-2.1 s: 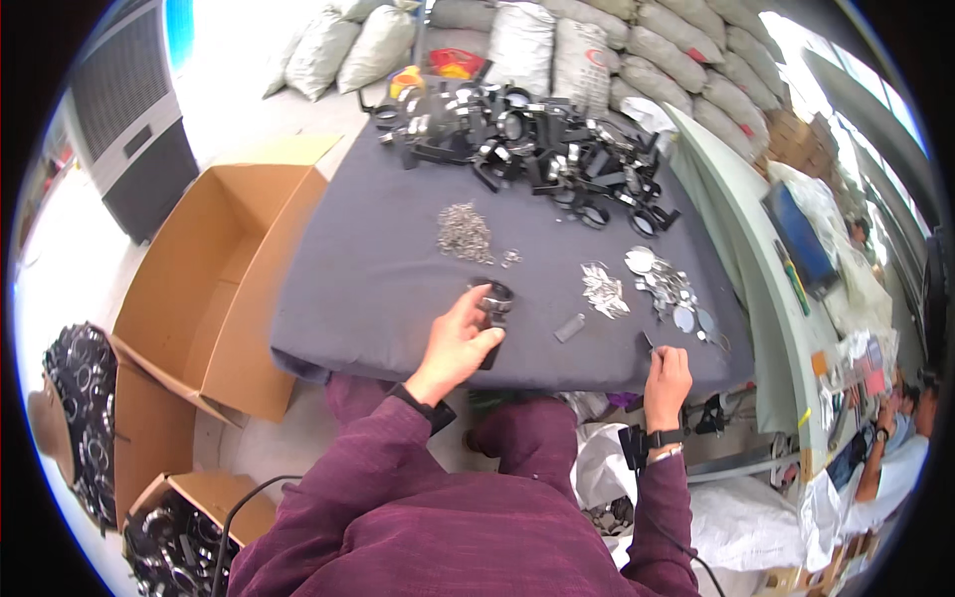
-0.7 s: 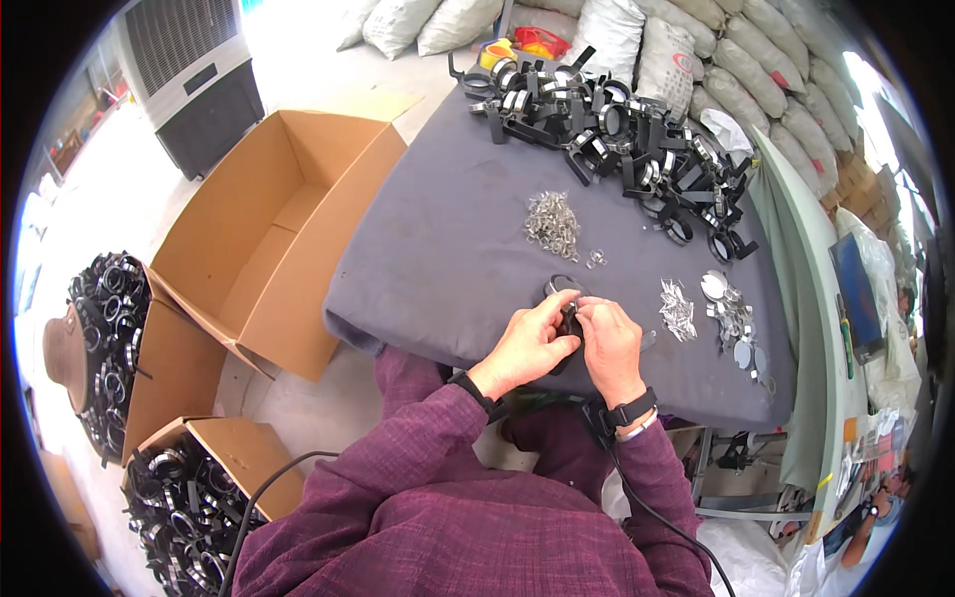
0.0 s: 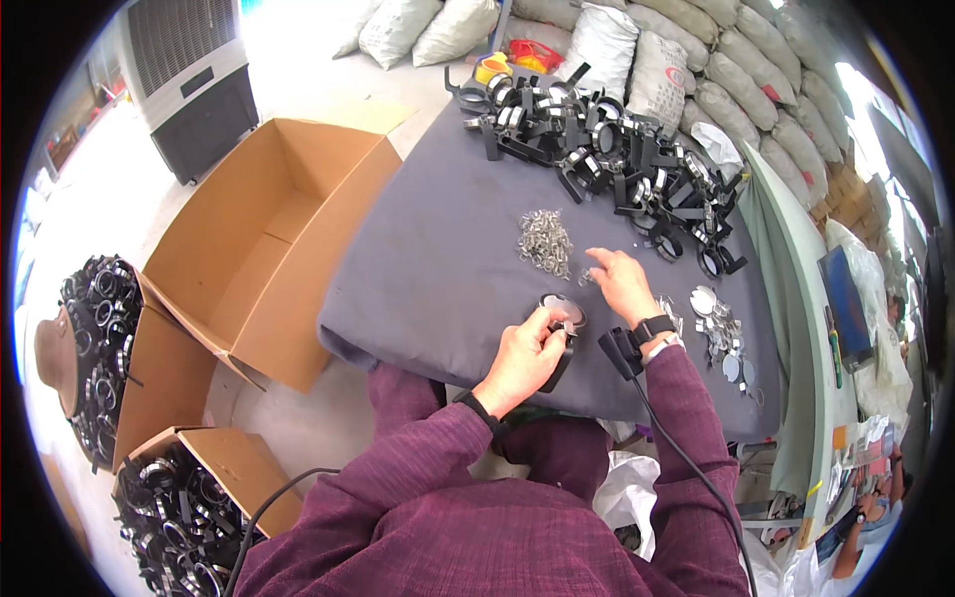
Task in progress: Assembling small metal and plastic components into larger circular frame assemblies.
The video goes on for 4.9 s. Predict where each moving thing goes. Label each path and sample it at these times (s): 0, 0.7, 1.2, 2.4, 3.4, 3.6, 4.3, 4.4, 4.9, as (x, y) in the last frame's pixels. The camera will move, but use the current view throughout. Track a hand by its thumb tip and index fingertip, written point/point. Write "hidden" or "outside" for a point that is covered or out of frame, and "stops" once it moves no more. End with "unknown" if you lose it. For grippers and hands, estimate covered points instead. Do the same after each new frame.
small wire spring: hidden (619, 292) (622, 287) (617, 303) (567, 332) (572, 331) hidden hidden hidden
right hand: (599, 271)/(598, 261) (624, 275)/(625, 280) (629, 281)/(626, 274) (620, 314)/(622, 311) (576, 335)/(582, 335) (575, 338)/(581, 336) (674, 348)/(675, 345) (679, 353)/(680, 350) (665, 351)/(664, 348)

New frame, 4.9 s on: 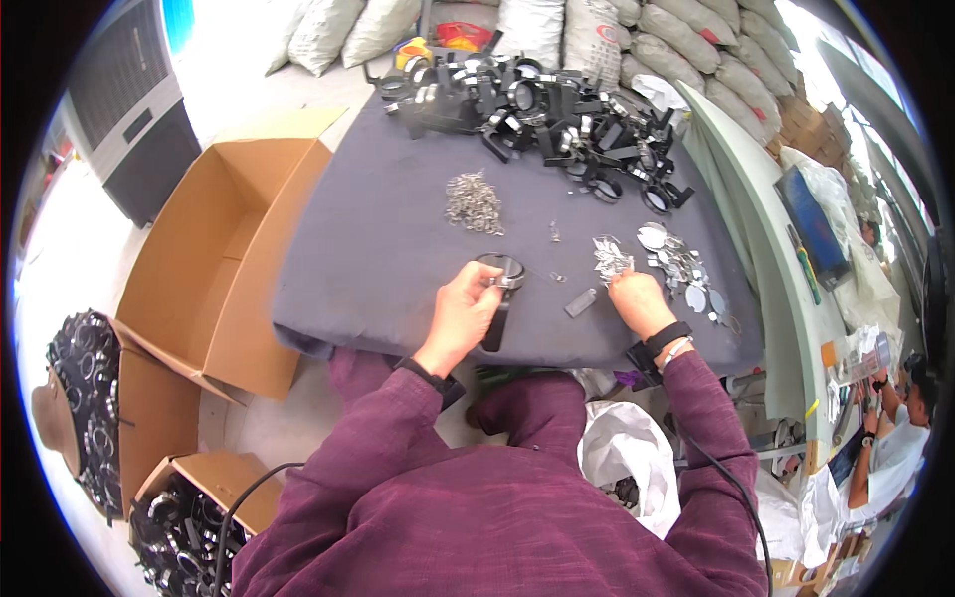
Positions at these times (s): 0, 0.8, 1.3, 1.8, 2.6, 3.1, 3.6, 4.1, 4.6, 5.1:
black ring frame with handle and metal band: (501, 273) (499, 274) (499, 274) (498, 275) (495, 277) (512, 292) (506, 289) (502, 289) (511, 290) (578, 86)
flat gray rectangular metal tool: (580, 301) (580, 301) (580, 301) (580, 301) (576, 308) (574, 311) (514, 297) (499, 285) (544, 278) (591, 307)
round metal disc with tab: (503, 267) (501, 267) (500, 267) (498, 266) (495, 269) (516, 288) (511, 282) (511, 283) (512, 284) hidden
thin silver metal pin: (609, 281) (508, 289) (506, 286) (504, 281) hidden hidden hidden hidden hidden hidden
left hand: (496, 290)/(499, 278) (495, 289)/(498, 279) (494, 288)/(495, 278) (493, 285)/(498, 276) (492, 287)/(488, 288) (491, 288)/(491, 289) (490, 290)/(490, 291) (498, 302)/(484, 290) (488, 292)/(477, 285) (591, 106)/(564, 103)
right hand: (622, 293)/(621, 290) (526, 297)/(522, 294) (517, 291)/(513, 288) (512, 291)/(518, 277) (498, 295)/(504, 278) (577, 324)/(573, 303) (516, 308)/(515, 294) (509, 295)/(507, 282) (551, 283)/(553, 283) (593, 312)/(600, 315)

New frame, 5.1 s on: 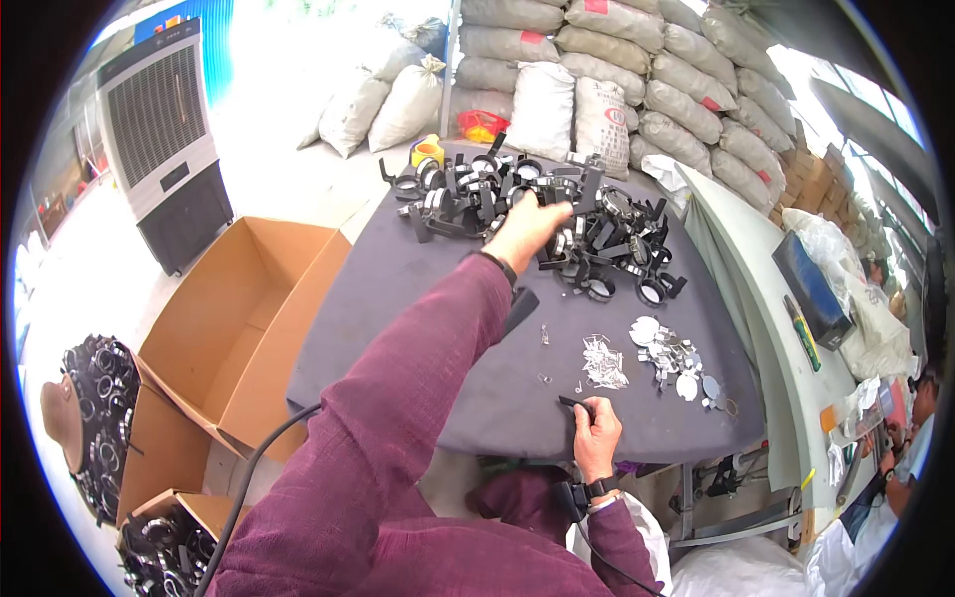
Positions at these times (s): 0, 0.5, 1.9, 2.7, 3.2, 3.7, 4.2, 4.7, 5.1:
black ring frame with handle and metal band: hidden hidden hidden (494, 393) (509, 380) (501, 376) (501, 377) (489, 373) (487, 374)
flat gray rectangular metal tool: (573, 403) (600, 396) hidden (583, 408) stops
left hand: (568, 214)/(549, 209) (246, 348)/(251, 342) (205, 542)/(201, 545) (471, 411)/(482, 381) (511, 410)/(504, 376) (505, 405)/(497, 371) (496, 409)/(494, 373) (478, 401)/(477, 364) (477, 399)/(474, 362)
right hand: (579, 406)/(586, 408) (617, 392)/(616, 390) (613, 395)/(615, 386) (498, 445)/(503, 453) (557, 414)/(555, 408) (672, 401)/(678, 388) (663, 405)/(668, 403) (646, 410)/(652, 406) (644, 408)/(650, 407)

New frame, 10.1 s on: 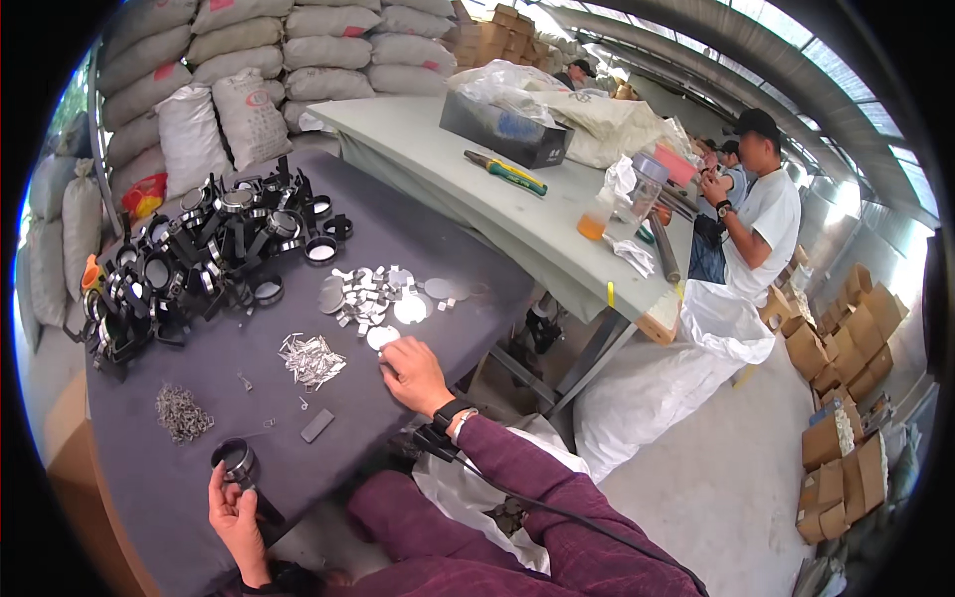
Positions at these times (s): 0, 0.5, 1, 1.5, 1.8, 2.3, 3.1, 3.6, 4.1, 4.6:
black ring frame with handle and metal band: (234, 461) (235, 461) (235, 461) (235, 461) (238, 462) (254, 460) (235, 462) stops
left hand: (246, 490)/(219, 462) (248, 491)/(220, 461) (249, 490)/(221, 459) (250, 491)/(220, 460) (251, 491)/(222, 460) (284, 487)/(261, 464) (255, 493)/(224, 464) stops

